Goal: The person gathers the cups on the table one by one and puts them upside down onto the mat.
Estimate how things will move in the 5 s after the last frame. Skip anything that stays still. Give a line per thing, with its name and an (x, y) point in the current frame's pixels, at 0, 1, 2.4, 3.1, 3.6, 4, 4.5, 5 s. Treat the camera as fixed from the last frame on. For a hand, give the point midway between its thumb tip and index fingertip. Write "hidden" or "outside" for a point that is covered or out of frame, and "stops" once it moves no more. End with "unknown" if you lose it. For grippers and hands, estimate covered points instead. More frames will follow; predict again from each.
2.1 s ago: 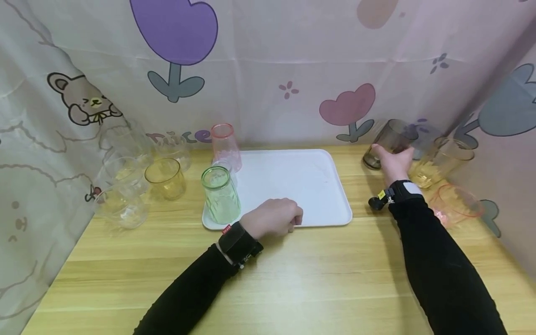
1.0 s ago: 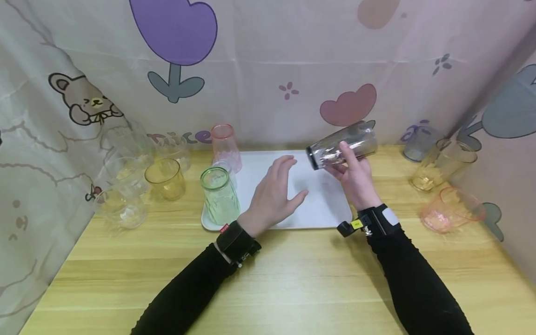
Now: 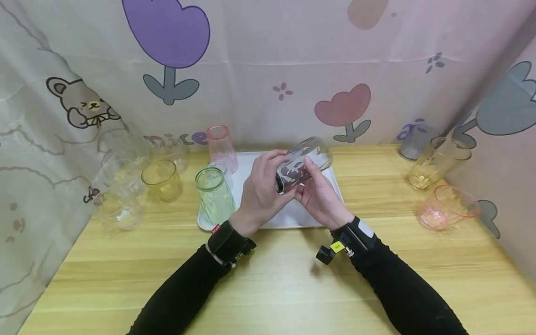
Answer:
tall smoky black glass: (301, 165) (272, 138) (251, 151) (246, 150) stops
left hand: (297, 172) (273, 135) (252, 142) (269, 135) (294, 157) (291, 203) (289, 229) (288, 231)
right hand: (305, 155) (337, 164) (341, 185) (342, 186) (342, 186) (342, 186) (341, 186) (341, 181)

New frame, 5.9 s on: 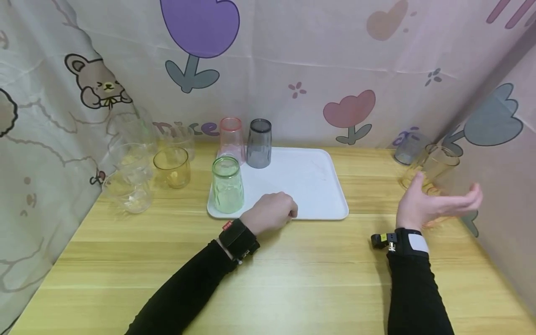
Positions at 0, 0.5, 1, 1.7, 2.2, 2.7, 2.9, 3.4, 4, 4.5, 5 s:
short pink glass: (435, 220) (435, 220) (437, 208) (432, 202) (401, 185) (364, 164) (343, 166) (314, 177) (309, 172) (299, 159) (283, 147)
left hand: (296, 221) (295, 222) (296, 221) (296, 220) (308, 197) (308, 178) (309, 177) (312, 182) (309, 177) (302, 158) (290, 142)
right hand: (460, 177) (473, 205) (452, 206) (444, 192) unknown

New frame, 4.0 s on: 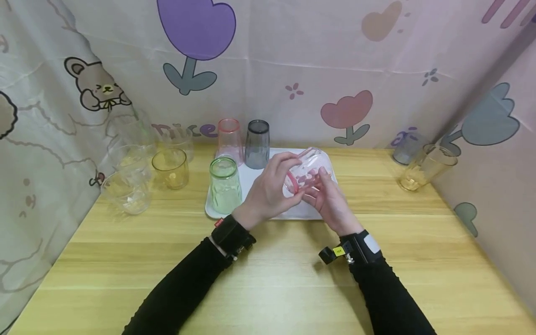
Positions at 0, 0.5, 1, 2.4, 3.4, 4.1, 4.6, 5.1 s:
short pink glass: (306, 172) (295, 159) (279, 147) (256, 165) (255, 169) stops
left hand: (305, 177) (299, 158) (287, 143) (267, 162) (269, 155) (312, 170) (322, 209) (318, 218)
right hand: (318, 168) (336, 163) (345, 177) (343, 192) (343, 190) (358, 160) (382, 150) (417, 148)

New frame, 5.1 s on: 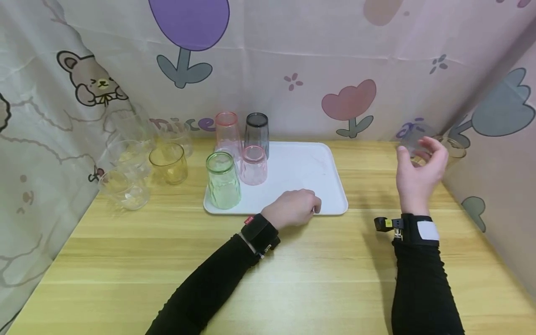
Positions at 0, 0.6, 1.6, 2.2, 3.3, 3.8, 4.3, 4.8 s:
tall amber glass: (437, 158) (437, 158) (432, 161) (416, 150) (346, 138) (323, 148) (324, 149) (316, 145)
left hand: (319, 214) (318, 215) (317, 215) (318, 215) (311, 151) (318, 154) (318, 155) (312, 149)
right hand: (423, 141) (458, 160) (438, 156) (428, 147) (357, 133) (331, 140) (331, 140) (344, 135)

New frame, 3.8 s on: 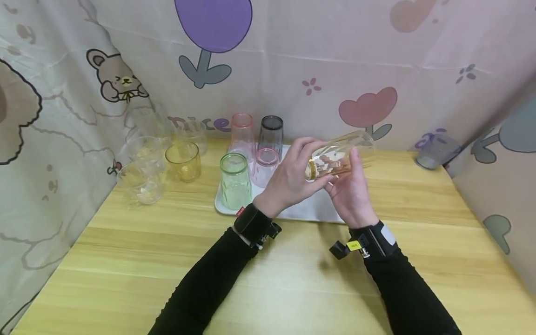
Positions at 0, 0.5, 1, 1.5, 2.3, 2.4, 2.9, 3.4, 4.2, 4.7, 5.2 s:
tall amber glass: (339, 155) (339, 156) (331, 151) (314, 150) (296, 158) (294, 162) (287, 178) (279, 183) (273, 186) stops
left hand: (333, 161) (333, 161) (328, 155) (313, 145) (307, 146) (307, 150) (303, 164) (293, 169) (286, 174) (285, 174) (301, 160)
right hand: (348, 147) (347, 146) (361, 142) (365, 151) (358, 188) stops

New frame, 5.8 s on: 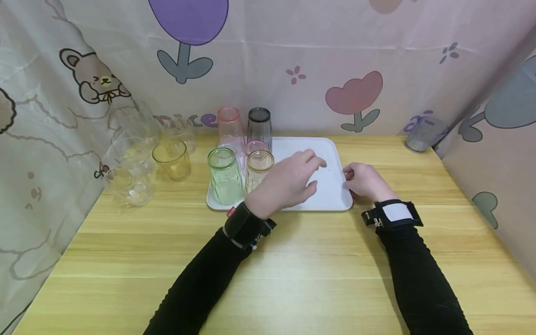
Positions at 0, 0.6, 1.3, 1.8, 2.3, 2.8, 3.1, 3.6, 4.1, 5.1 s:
short blue-gray glass: (426, 134) (426, 134) (426, 134) (426, 134) (426, 134) (425, 134) (424, 137) (428, 139) (387, 133) (322, 160)
left hand: (324, 175) (313, 209) (306, 209) (312, 210) (312, 215) (311, 216) (312, 217) (311, 218) (321, 200) (325, 170)
right hand: (350, 179) (350, 179) (350, 173) (399, 126) (444, 125) (440, 134) (439, 132) (442, 136) (396, 132) (333, 154)

